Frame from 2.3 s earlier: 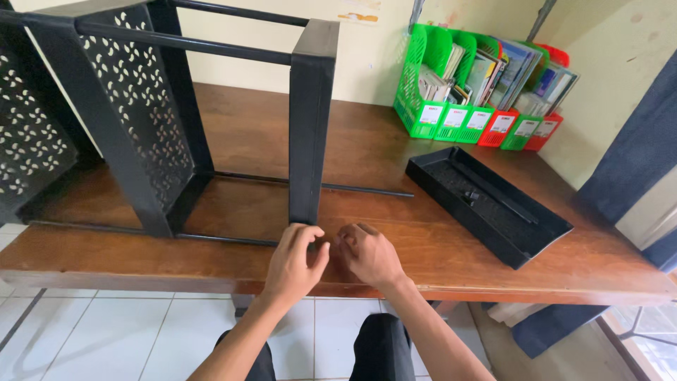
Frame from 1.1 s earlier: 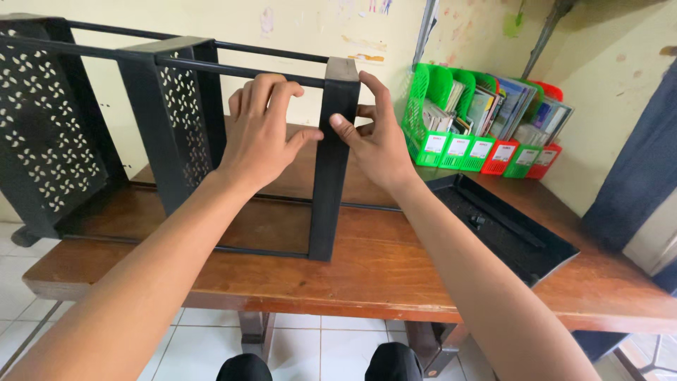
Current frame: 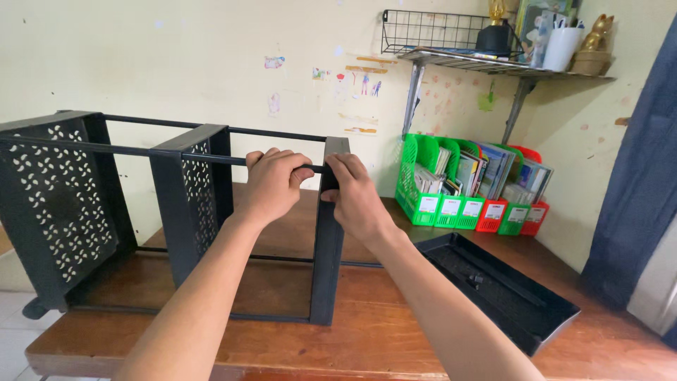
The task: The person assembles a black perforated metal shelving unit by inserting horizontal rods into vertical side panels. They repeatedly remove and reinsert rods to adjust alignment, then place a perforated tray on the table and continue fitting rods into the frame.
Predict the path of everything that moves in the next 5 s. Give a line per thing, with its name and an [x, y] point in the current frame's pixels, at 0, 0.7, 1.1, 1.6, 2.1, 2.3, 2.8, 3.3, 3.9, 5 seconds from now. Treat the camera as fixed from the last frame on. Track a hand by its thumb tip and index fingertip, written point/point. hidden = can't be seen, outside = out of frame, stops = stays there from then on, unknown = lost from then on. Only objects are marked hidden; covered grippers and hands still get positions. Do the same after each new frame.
black perforated shelving unit: [190, 212] [202, 203] [200, 202] [225, 233] [230, 246] [231, 247] [228, 249] [234, 249] [227, 251] [245, 239]
black metal rod: [365, 265] [362, 239] [377, 197] [383, 190] [386, 196] [386, 196] [384, 197] [389, 197] [386, 195] hidden
left hand: [311, 172]/[309, 173] [341, 183]/[332, 175] [329, 245]/[323, 238] [325, 299]/[328, 294] [328, 327]/[328, 321] [326, 329]/[326, 318] [312, 246]/[308, 226] [318, 255]/[302, 258] [314, 267]/[291, 263] [308, 321]/[311, 312]
right hand: [329, 197]/[327, 159] [347, 199]/[344, 164] [347, 250]/[343, 234] [347, 295]/[362, 274] [353, 318]/[358, 309] [348, 318]/[358, 307] [354, 252]/[360, 223] [354, 236]/[358, 240] [354, 242]/[353, 243] [355, 306]/[364, 294]

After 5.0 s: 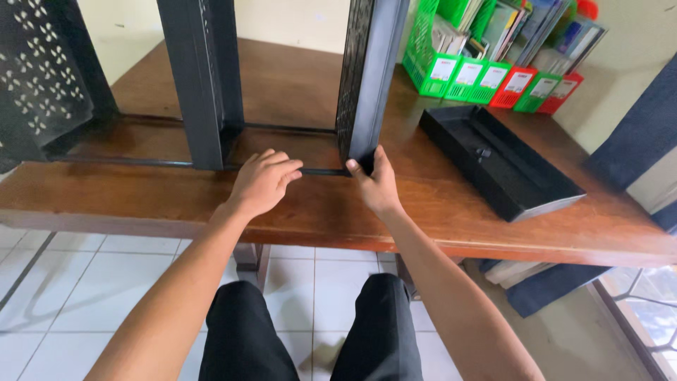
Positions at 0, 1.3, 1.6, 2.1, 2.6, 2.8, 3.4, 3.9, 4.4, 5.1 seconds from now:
black perforated shelving unit: [206, 69] [186, 40] [186, 40] [171, 25] [176, 27] [175, 24] outside [162, 47] [170, 78] [180, 86]
black metal rod: hidden outside outside outside outside outside [501, 27] [423, 152] [400, 188] [402, 194]
left hand: [295, 174]/[299, 166] [294, 164]/[295, 151] [313, 47]/[310, 23] outside outside outside outside [276, 137]/[271, 129] [276, 183]/[275, 176] [324, 189]/[307, 174]
right hand: [348, 161]/[359, 149] [367, 133]/[392, 116] [396, 33]/outside [376, 32]/outside [380, 20]/outside [383, 16]/outside [352, 39]/outside [364, 150]/[375, 136] [348, 188]/[356, 182] [350, 194]/[357, 188]

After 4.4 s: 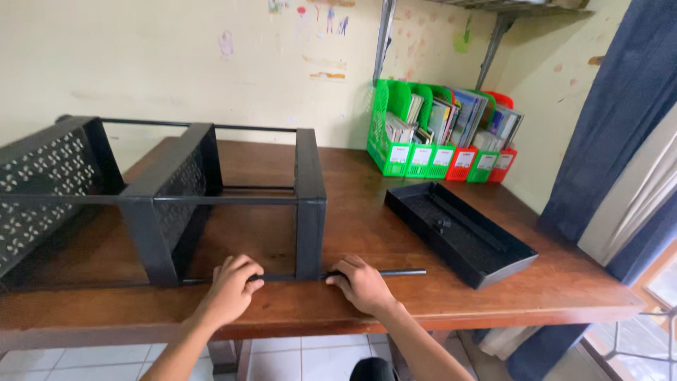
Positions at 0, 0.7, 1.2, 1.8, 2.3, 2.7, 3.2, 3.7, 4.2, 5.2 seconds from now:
black perforated shelving unit: [171, 201] [179, 205] [174, 200] [174, 215] [167, 202] [177, 206] [170, 204] [172, 205] stops
black metal rod: [377, 273] [380, 278] [385, 269] [384, 285] [382, 274] [385, 278] [383, 275] [383, 277] [380, 277] [377, 284]
left hand: [264, 282]/[262, 275] [308, 282]/[293, 270] [311, 277]/[293, 270] [311, 288]/[293, 279] [306, 279]/[290, 267] [306, 285]/[292, 275] [307, 280]/[291, 271] [305, 282]/[292, 271] [299, 280]/[289, 271] [296, 282]/[289, 268]
right hand: [330, 280]/[336, 273] [332, 284]/[338, 278] [337, 279]/[338, 274] [328, 286]/[341, 287] [329, 283]/[336, 278] [327, 281]/[337, 290] [326, 285]/[342, 278] [327, 286]/[345, 284] [321, 277]/[335, 284] [350, 287]/[369, 282]

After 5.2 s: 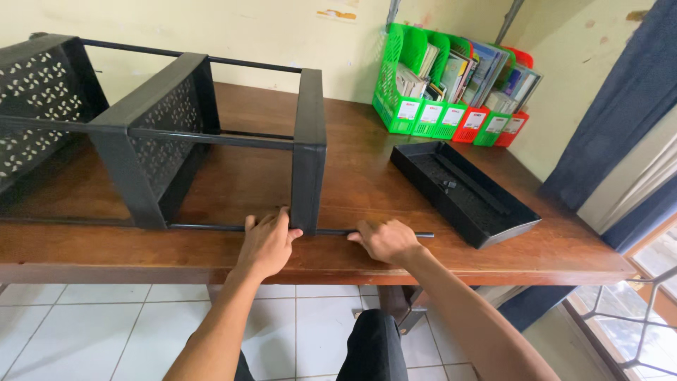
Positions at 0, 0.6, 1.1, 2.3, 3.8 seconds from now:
right hand: [350, 234]/[369, 230] [350, 225]/[371, 235] [349, 228]/[363, 234] [363, 235]/[378, 231] [375, 239]/[393, 236]

